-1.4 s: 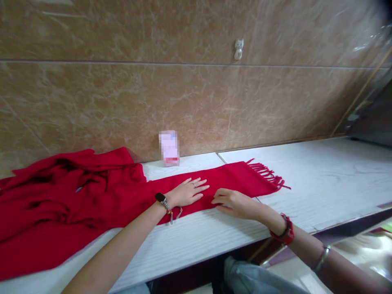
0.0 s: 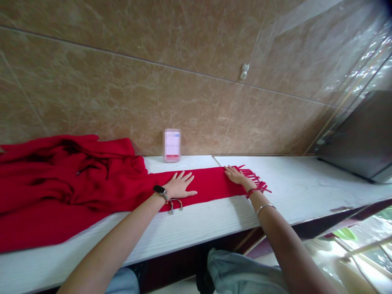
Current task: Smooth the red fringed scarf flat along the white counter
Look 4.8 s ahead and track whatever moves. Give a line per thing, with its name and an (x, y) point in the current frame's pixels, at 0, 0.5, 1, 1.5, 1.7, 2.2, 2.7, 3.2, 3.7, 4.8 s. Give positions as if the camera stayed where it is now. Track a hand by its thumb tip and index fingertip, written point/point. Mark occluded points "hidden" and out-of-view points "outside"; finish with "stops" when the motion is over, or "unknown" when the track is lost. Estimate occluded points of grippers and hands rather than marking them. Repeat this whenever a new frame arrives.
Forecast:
red fringed scarf: (195, 185) (197, 184) (200, 177) (199, 176) (198, 176) (196, 176) (197, 177) (197, 178) (195, 181) (197, 183)
left hand: (197, 194)/(194, 177) (201, 196)/(204, 186) (196, 190)/(213, 184) (206, 194)/(210, 190) (217, 190)/(222, 186) (214, 186)/(217, 188) (229, 193)/(233, 190) (225, 190)/(231, 185) (220, 186)/(221, 178) (207, 195)/(212, 186)
right hand: (225, 173)/(222, 168) (224, 194)/(215, 181) (232, 189)/(227, 186) (232, 185)/(230, 186) (233, 185)/(232, 186) (235, 186)/(235, 189) (240, 187)/(236, 190) (240, 188)/(239, 192) (241, 189)/(237, 194) (226, 191)/(219, 182)

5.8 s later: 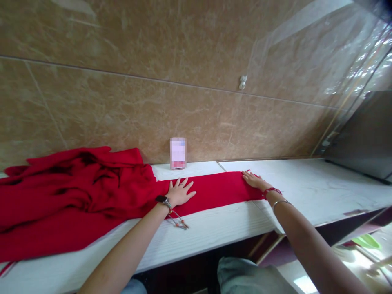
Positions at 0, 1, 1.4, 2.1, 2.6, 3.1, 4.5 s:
red fringed scarf: (200, 193) (195, 191) (195, 189) (195, 187) (194, 187) (194, 188) (196, 192)
left hand: (197, 193)/(193, 183) (170, 207)/(185, 204) (169, 204)/(181, 200) (175, 203)/(178, 202) (176, 202)/(176, 203) (175, 204)/(176, 203) (180, 194)/(182, 185)
right hand: (244, 175)/(240, 174) (195, 202)/(189, 194) (202, 203)/(199, 202) (189, 204)/(187, 200) (188, 202)/(187, 201) (184, 202)/(186, 204) (193, 213)/(191, 216)

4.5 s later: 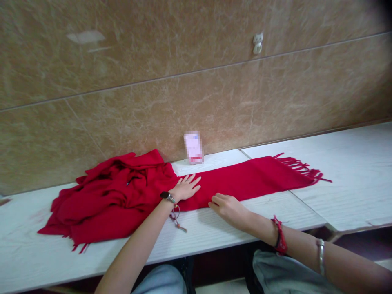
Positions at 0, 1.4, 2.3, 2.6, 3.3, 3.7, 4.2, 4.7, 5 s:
right hand: (214, 207)/(213, 210) (219, 199)/(210, 191) (246, 174)/(239, 173) (236, 169)/(230, 162) (262, 178)/(254, 176) (214, 188)/(207, 177) (249, 171)/(242, 169) (255, 163)/(250, 158) (228, 187)/(219, 183)

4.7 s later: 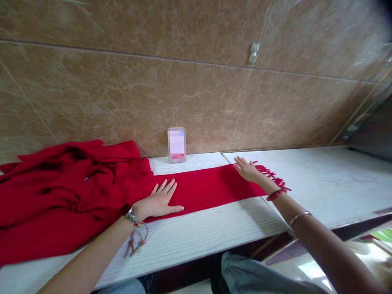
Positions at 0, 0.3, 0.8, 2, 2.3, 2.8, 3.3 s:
red fringed scarf: (196, 190) (196, 190) (197, 187) (196, 181) stops
left hand: (183, 208)/(177, 183) (182, 204)/(178, 184) (178, 198)/(177, 182) (170, 196)/(180, 191) (171, 196)/(176, 190) (173, 196)/(174, 195) (173, 194)/(171, 194)
right hand: (234, 168)/(230, 162) (207, 190)/(198, 185) (225, 183)/(217, 176) (201, 203)/(192, 193) (199, 194)/(195, 193) (192, 197)/(189, 193) (186, 193)/(188, 196)

